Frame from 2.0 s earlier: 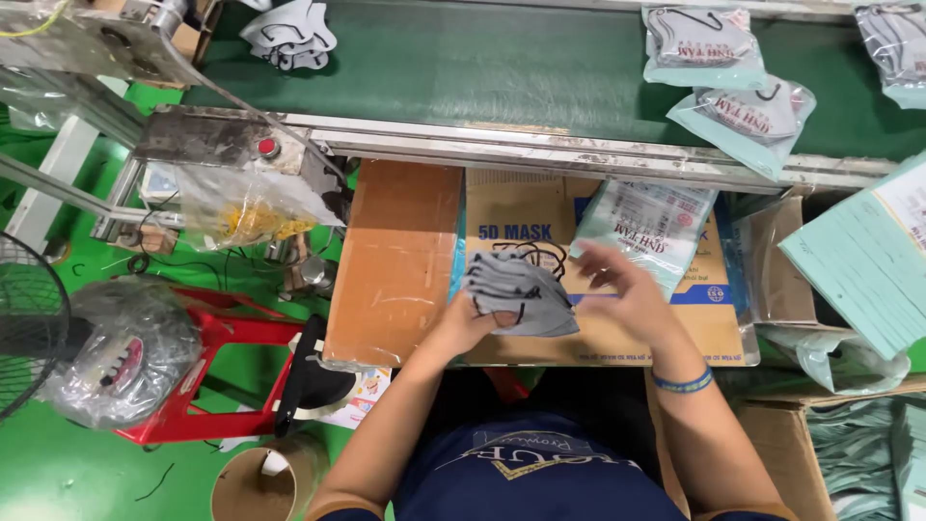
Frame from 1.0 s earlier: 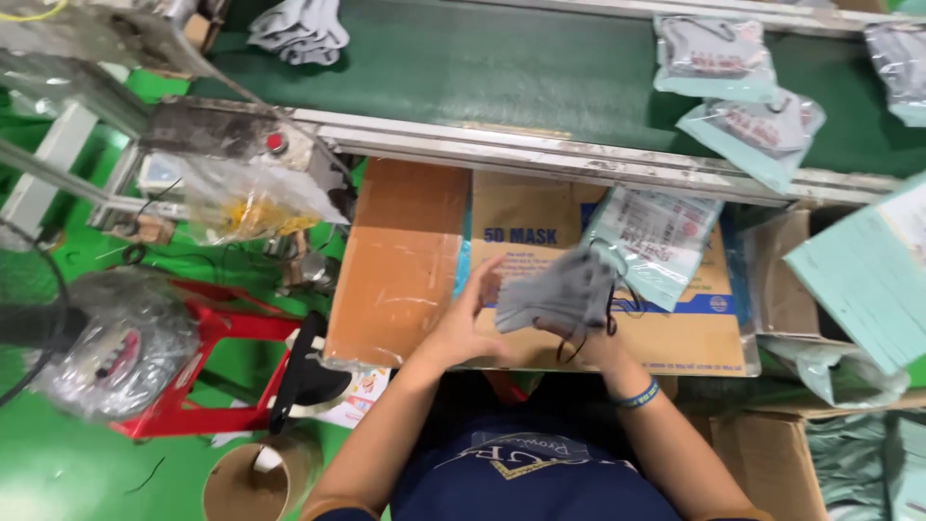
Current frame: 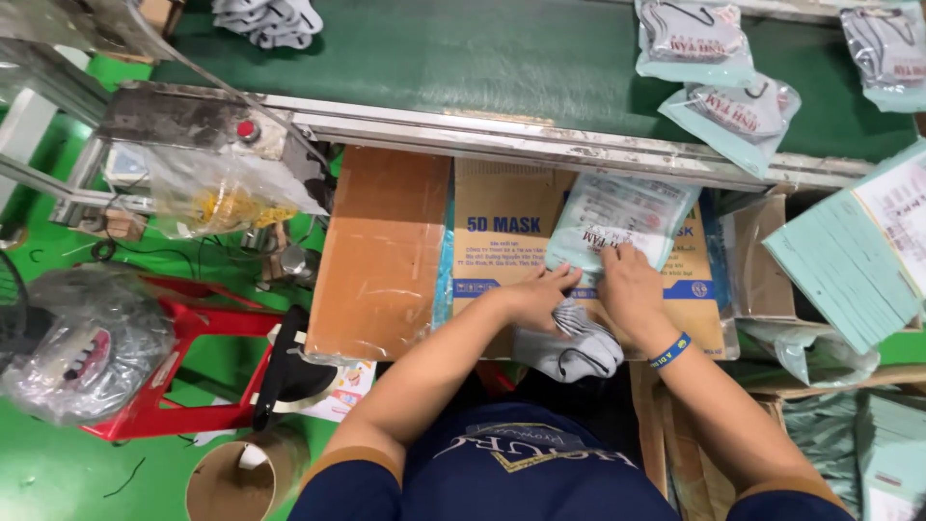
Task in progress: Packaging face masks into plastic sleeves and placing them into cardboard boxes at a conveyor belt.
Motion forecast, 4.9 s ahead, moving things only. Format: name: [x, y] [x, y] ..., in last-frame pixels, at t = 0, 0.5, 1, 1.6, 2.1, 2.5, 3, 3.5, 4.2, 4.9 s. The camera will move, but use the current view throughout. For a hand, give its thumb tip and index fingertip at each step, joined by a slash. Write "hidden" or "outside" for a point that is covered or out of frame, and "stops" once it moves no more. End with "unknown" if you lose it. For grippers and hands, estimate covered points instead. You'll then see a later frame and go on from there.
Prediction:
stack of grey masks: [570, 344] [571, 324] [523, 301] [563, 268] [562, 378] [557, 399] [682, 124] [667, 122] stops
stack of grey masks: [269, 20] [269, 20] [269, 20] [269, 20] [269, 20] [269, 20] [269, 20] [375, 16] [524, 287] [520, 324]
teal plastic sleeve: [622, 227] [614, 236] [606, 244] [576, 265] [560, 376] [556, 392] [669, 115] [659, 121] stops
left hand: [564, 343]/[572, 313] [540, 317]/[559, 297] [494, 286]/[532, 263] [518, 308]/[536, 293] [546, 363]/[542, 345] [539, 365]/[532, 355] [545, 85]/[527, 7] [399, 33]/[400, 18] [503, 330]/[491, 221] [507, 328]/[507, 275]
right hand: [606, 280]/[605, 260] [603, 243]/[594, 243] [572, 267]/[565, 249] [530, 325]/[528, 283] [571, 361]/[559, 348] [603, 357]/[580, 345] [733, 276]/[720, 282] [634, 266]/[630, 265] [537, 306]/[545, 270] [532, 352]/[535, 283]

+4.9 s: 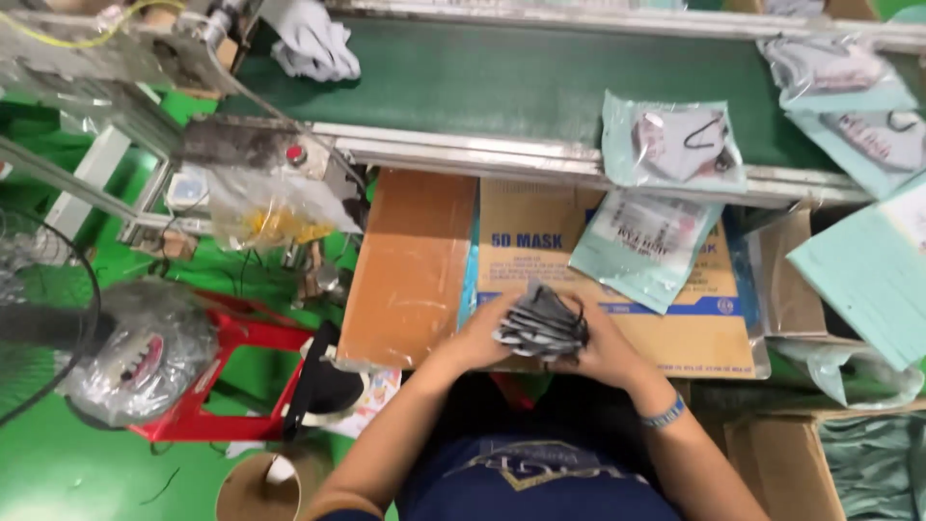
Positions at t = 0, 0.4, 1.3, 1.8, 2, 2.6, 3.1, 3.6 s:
stack of grey masks: [541, 324] [556, 317] [547, 315] [589, 350] [586, 359] [594, 359] [565, 288] [584, 315]
teal plastic sleeve: [645, 246] [645, 246] [645, 246] [637, 239] [639, 241] [638, 240] [634, 245] [578, 327]
left hand: [530, 333]/[531, 282] [538, 349]/[541, 274] [525, 334]/[528, 290] [563, 350]/[596, 291] [570, 358]/[578, 334] [587, 361]/[600, 329] [541, 282]/[553, 267] [570, 340]/[589, 329]
right hand: [554, 355]/[558, 288] [554, 338]/[563, 297] [574, 318]/[581, 276] [605, 299]/[605, 286] [610, 298]/[618, 272] [618, 278]/[604, 250] [605, 274]/[597, 262] [570, 375]/[551, 337]

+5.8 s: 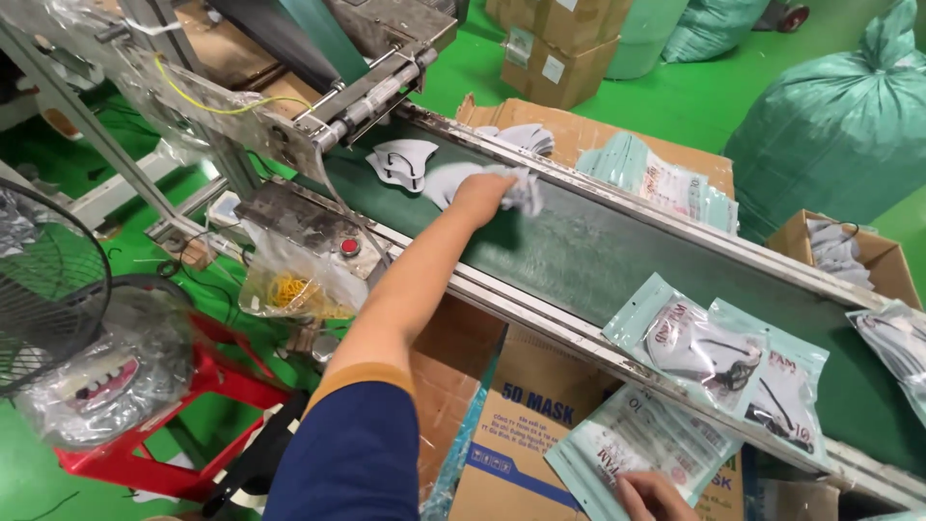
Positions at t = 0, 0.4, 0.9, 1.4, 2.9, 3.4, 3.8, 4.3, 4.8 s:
stack of grey masks: [489, 188] [563, 389] [511, 484] [544, 484] outside [548, 474] [595, 454] outside outside
teal plastic sleeve: [637, 456] [649, 464] [649, 464] [649, 464] [639, 440] [636, 451] [616, 464] outside outside
left hand: [505, 195]/[518, 180] [559, 417]/[537, 335] outside/[502, 432] outside/[523, 463] outside [527, 479]/[540, 456] [546, 476]/[557, 461] outside outside
right hand: [622, 481]/[622, 476] [562, 444]/[591, 401] [509, 504]/[535, 456] outside/[530, 497] [609, 485]/[615, 456] [608, 483]/[596, 465] [548, 508]/[563, 465] outside outside

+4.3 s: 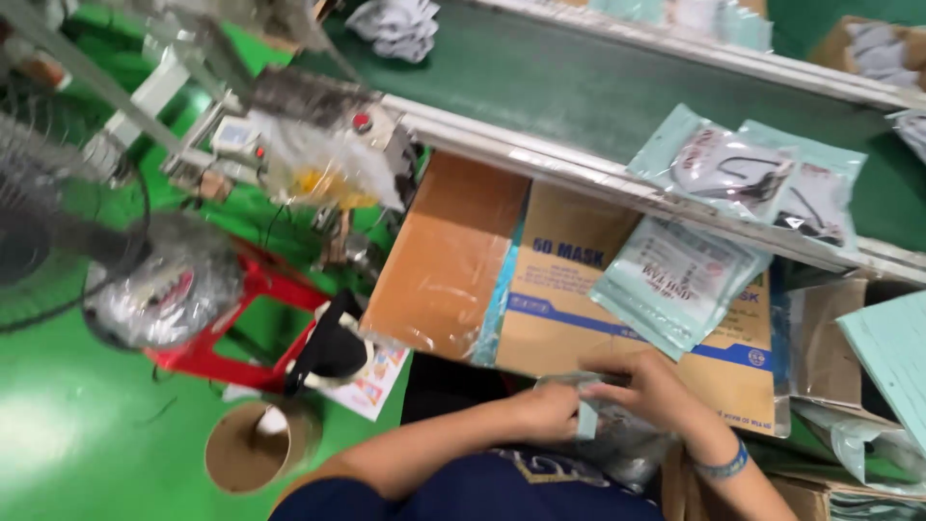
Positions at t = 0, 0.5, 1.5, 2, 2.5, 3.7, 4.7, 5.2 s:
stack of grey masks: [615, 434] [609, 405] [765, 131] stops
stack of grey masks: [394, 26] [394, 26] [394, 26] [394, 26] [449, 36] [548, 329] [570, 346] [574, 330]
teal plastic sleeve: [608, 427] [610, 397] [785, 128] stops
left hand: [601, 431]/[604, 423] [584, 372]/[585, 361] [542, 286]/[542, 272] [528, 141]/[524, 89] [480, 51]/[486, 38] [538, 361]/[541, 295] [559, 377]/[553, 285] [559, 351]/[563, 304]
right hand: [590, 393]/[597, 339] [621, 366]/[622, 362] unknown

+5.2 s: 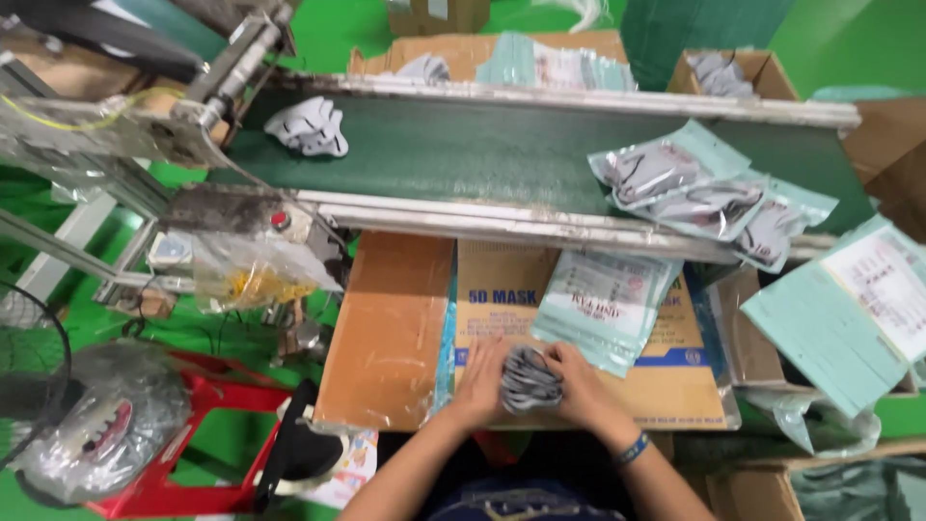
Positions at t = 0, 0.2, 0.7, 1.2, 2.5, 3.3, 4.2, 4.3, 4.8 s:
stack of grey masks: [531, 378] [552, 373] [497, 383] [575, 401] [521, 324] [571, 404] [624, 288] [676, 198] [681, 152]
stack of grey masks: [308, 127] [308, 127] [308, 127] [308, 127] [308, 127] [308, 127] [308, 127] [308, 127] [386, 133]
teal plastic sleeve: [599, 307] [599, 307] [598, 302] [598, 300] [618, 296] [581, 402] [625, 270] [688, 176] [692, 147]
left hand: [525, 400]/[518, 354] [518, 410]/[509, 337] [486, 380]/[503, 336] [569, 404]/[578, 347] [525, 328]/[532, 314] [554, 407]/[554, 390] [542, 281]/[533, 239] [509, 237]/[494, 187] [412, 157]/[426, 130]
right hand: [534, 404]/[533, 358] [541, 400]/[538, 369] [591, 351]/[589, 334] [591, 345]/[593, 335] [557, 332]/[558, 297] [590, 408]/[586, 380] [661, 290]/[666, 271] [705, 229]/[748, 196] [654, 323]/[657, 308]

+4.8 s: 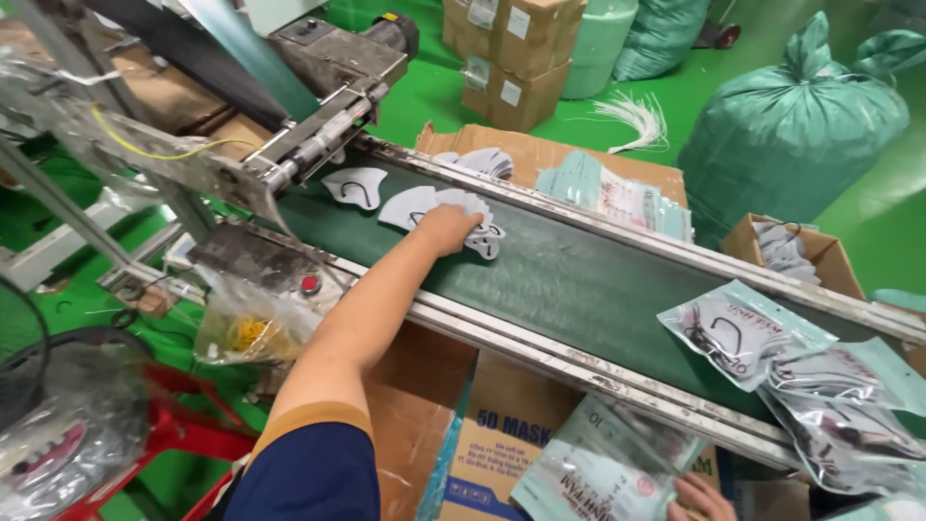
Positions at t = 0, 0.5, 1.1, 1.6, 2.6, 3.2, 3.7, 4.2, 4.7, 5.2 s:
stack of grey masks: [441, 217] [558, 319] [512, 474] [501, 515] outside [452, 510] outside outside outside outside
teal plastic sleeve: [596, 470] [606, 472] [606, 472] [606, 472] [606, 472] [574, 486] [588, 473] [627, 514] outside outside
left hand: [459, 245]/[480, 223] [536, 338]/[541, 288] [473, 480]/[485, 450] outside/[501, 461] outside/[525, 511] [441, 505]/[456, 471] outside [499, 520]/[518, 494] outside outside
right hand: [670, 497]/[678, 481] [542, 454]/[597, 394] [506, 513]/[522, 468] outside/[502, 490] outside outside [574, 510]/[565, 490] outside/[542, 501] outside outside

